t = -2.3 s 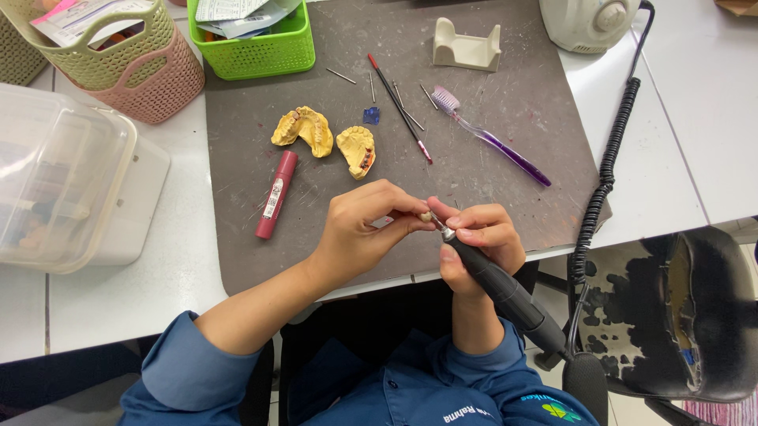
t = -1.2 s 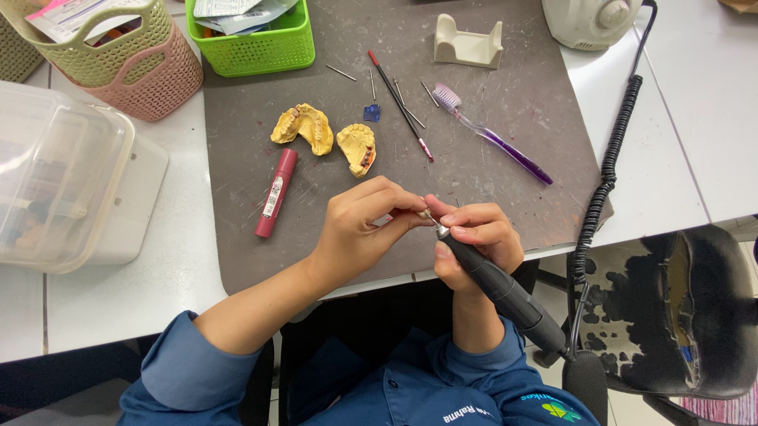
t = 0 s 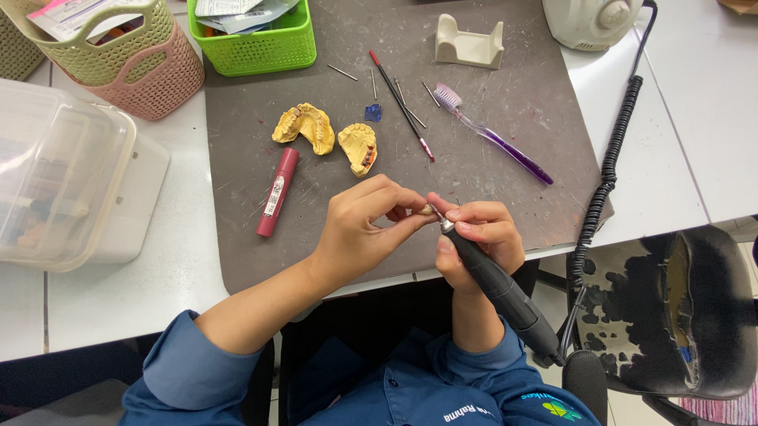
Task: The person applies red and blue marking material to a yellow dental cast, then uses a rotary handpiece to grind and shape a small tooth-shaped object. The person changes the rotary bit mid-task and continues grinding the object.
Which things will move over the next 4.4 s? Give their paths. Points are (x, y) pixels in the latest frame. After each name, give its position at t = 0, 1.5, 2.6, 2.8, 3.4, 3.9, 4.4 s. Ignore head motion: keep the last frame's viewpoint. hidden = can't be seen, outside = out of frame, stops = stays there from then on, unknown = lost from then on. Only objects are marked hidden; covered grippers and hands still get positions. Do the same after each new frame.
black rotary handpiece: (502, 291) (515, 280) (512, 280) (514, 282) (509, 284) stops

